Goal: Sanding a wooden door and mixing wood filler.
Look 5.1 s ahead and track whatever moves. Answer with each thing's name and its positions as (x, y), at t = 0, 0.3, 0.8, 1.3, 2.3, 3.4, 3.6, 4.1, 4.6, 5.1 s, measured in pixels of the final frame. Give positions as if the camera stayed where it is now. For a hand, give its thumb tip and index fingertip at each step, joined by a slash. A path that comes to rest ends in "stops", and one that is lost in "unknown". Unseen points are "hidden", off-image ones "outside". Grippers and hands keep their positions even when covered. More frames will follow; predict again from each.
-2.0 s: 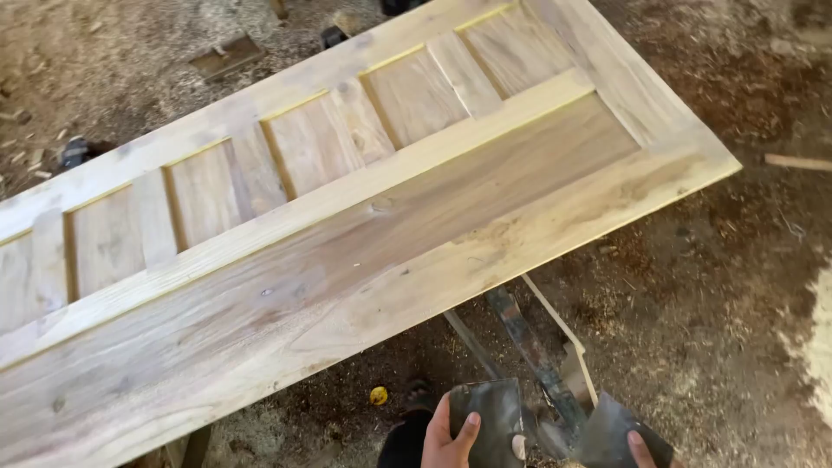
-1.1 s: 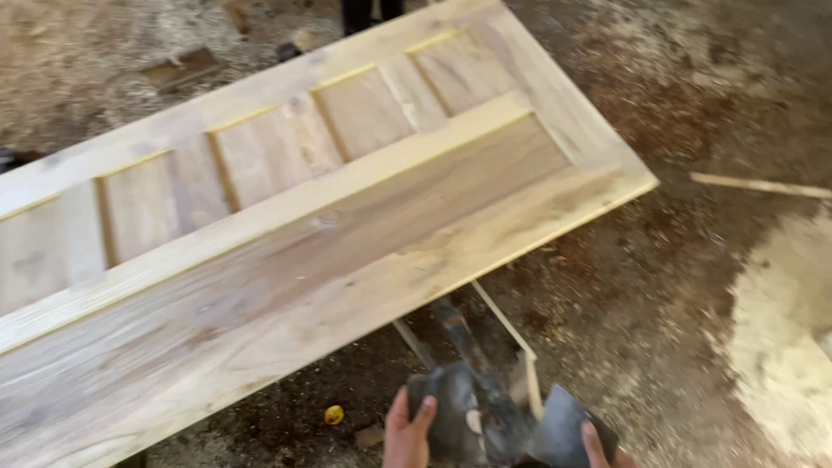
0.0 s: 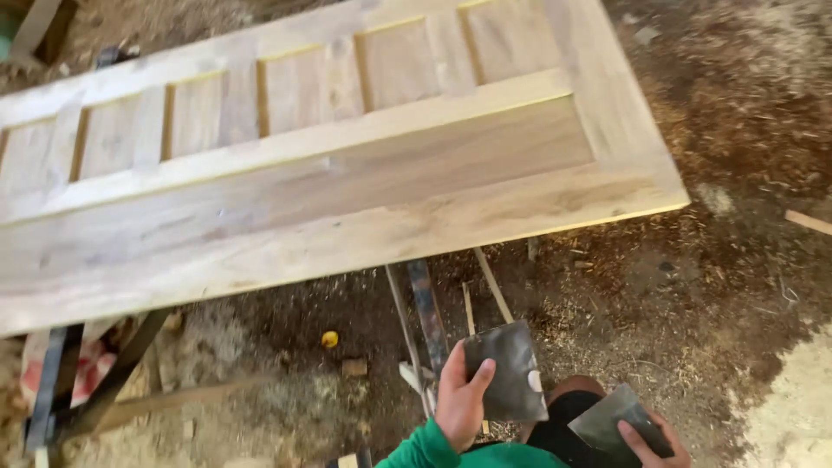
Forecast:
wide dark metal putty scraper: (504, 372) (514, 346) (546, 303) (368, 288) (403, 339) (400, 335) (399, 336) (393, 336) stops
smaller metal putty scraper with black grip: (619, 426) (626, 372) (585, 253) (452, 270) (355, 167) (338, 157) (339, 166) (350, 145) (333, 156) (358, 139)
left hand: (487, 363)/(475, 339) (495, 350)/(487, 340) (523, 299)/(515, 281) (353, 297)/(349, 289) (387, 351)/(387, 347) (385, 345)/(382, 343) (385, 347)/(384, 345) (379, 343)/(378, 341) stops
right hand: (626, 428)/(637, 416) (634, 381)/(631, 356) (607, 273)/(568, 274) (476, 257)/(450, 263) (369, 170)/(347, 167) (349, 152)/(329, 154) (357, 172)/(331, 164) (353, 144)/(341, 143) (334, 154)/(324, 159) (358, 142)/(348, 142)

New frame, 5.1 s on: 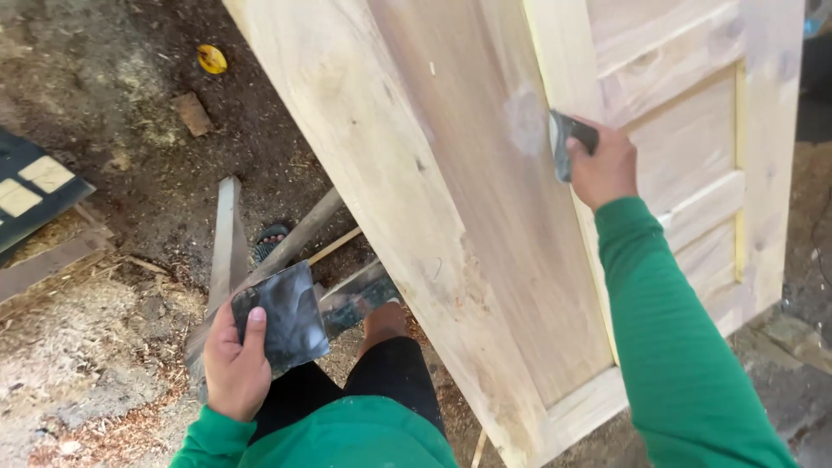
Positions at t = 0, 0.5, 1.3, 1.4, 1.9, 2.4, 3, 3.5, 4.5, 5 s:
wide dark metal putty scraper: (281, 321) (279, 330) (277, 338) (277, 340) (271, 344) (301, 335) outside outside outside outside
smaller metal putty scraper with black grip: (568, 142) (562, 140) (562, 139) (577, 131) (561, 115) (517, 177) outside outside hidden hidden
left hand: (256, 312)/(256, 289) (259, 320)/(257, 296) (255, 329)/(256, 308) (253, 333)/(253, 311) (250, 337)/(250, 314) (276, 324)/(281, 299) (253, 454)/(261, 407) outside outside outside
right hand: (565, 143)/(562, 119) (556, 151)/(550, 116) (557, 151)/(559, 121) (572, 137)/(578, 111) (564, 116)/(564, 95) (525, 187)/(511, 164) outside outside (529, 267)/(491, 259) (443, 129)/(431, 122)

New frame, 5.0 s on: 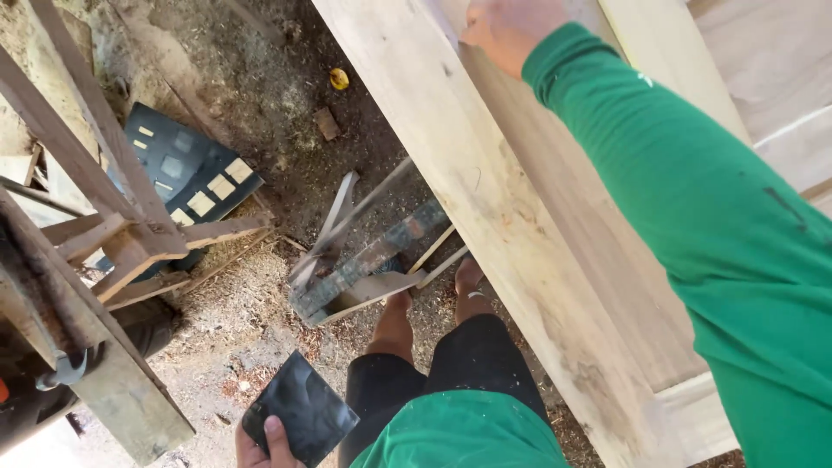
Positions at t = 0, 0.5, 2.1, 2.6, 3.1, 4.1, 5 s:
wide dark metal putty scraper: (299, 412) (310, 394) hidden hidden (312, 376) (329, 370) (374, 467)
smaller metal putty scraper with black grip: hidden (536, 73) (519, 53) (541, 75) (562, 96) hidden (509, 402)
left hand: (270, 415)/(268, 396) (282, 395)/(281, 376) unknown
right hand: (482, 37)/(471, 35) (526, 115)/(495, 101) (509, 106)/(482, 93) (477, 39)/(451, 32) (512, 149)/(528, 143) (592, 187)/(568, 180) (516, 407)/(505, 369)

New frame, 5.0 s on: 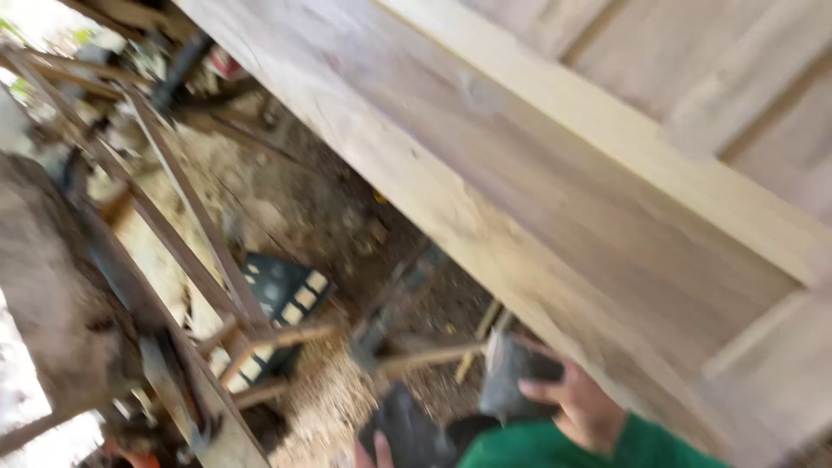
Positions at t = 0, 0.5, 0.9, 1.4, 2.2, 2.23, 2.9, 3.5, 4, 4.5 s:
smaller metal putty scraper with black grip: (517, 377) outside outside outside outside outside outside outside outside outside
right hand: (525, 381)/(507, 348) outside outside outside outside outside outside outside outside outside

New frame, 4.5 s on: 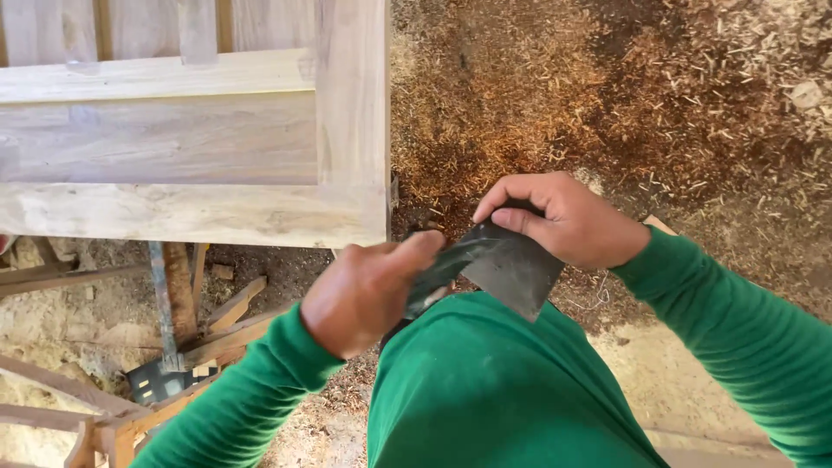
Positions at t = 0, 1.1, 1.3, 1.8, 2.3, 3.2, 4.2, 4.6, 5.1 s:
wide dark metal putty scraper: (442, 269) (389, 256) (414, 264) (448, 250) (414, 255) (414, 265) (455, 282) (501, 299) (469, 299)
smaller metal putty scraper with black grip: (517, 264) (495, 234) (498, 238) (495, 236) (481, 235) (519, 237) (668, 179) (620, 234) (623, 200)
left hand: (419, 280)/(445, 247) (363, 248)/(374, 229) (380, 255)/(393, 237) (421, 264)/(436, 237) (381, 259)/(399, 234) (379, 262)/(390, 246) (410, 241)/(416, 217) (467, 260)/(468, 247) (436, 259)/(440, 249)
right hand: (495, 220)/(481, 222) (476, 189)/(458, 186) (474, 194)/(461, 195) (457, 191)/(449, 188) (454, 190)/(444, 187) (486, 198)/(471, 198) (758, 62)/(646, 98) (769, 168)/(655, 132) (681, 117)/(610, 141)

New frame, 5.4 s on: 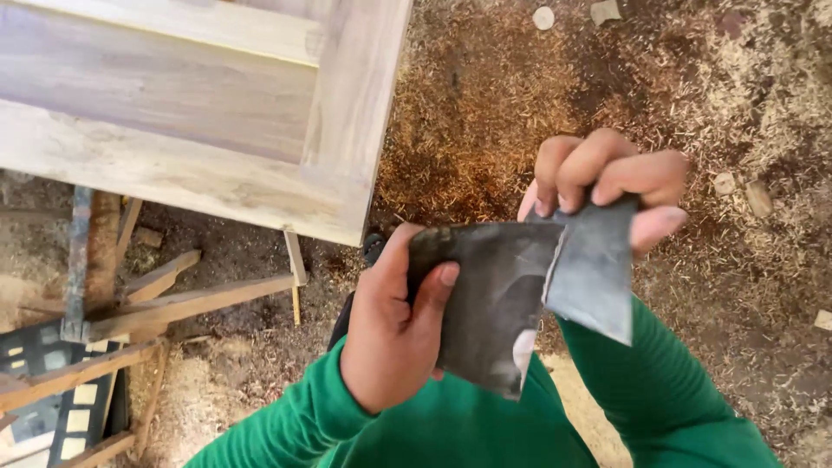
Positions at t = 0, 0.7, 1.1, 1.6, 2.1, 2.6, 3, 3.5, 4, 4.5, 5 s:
wide dark metal putty scraper: (484, 303) (369, 245) (399, 262) (364, 225) (264, 169) (185, 177) (247, 197) (275, 211) (281, 220) (290, 217) (303, 219)
smaller metal putty scraper with black grip: (588, 264) (507, 240) (475, 247) (437, 235) (331, 225) (400, 223) (391, 214) (380, 209) (374, 203) (382, 204) (378, 210)
left hand: (453, 270)/(452, 259) (349, 238)/(343, 240) (376, 246)/(373, 222) (340, 214)/(339, 196) (234, 159)/(232, 145) (153, 167)/(152, 151) (219, 183)/(224, 167) (252, 194)/(257, 185) (262, 203)/(267, 194) (272, 200)/(278, 192) (285, 200)/(291, 192)
right hand: (672, 218)/(599, 187) (504, 244)/(508, 225) (480, 291)/(445, 265) (424, 295)/(405, 261) (346, 253)/(314, 239) (396, 225)/(401, 205) (385, 218)/(390, 196) (378, 213)/(383, 191) (367, 220)/(376, 187) (381, 214)/(383, 186) (378, 225)/(375, 188)

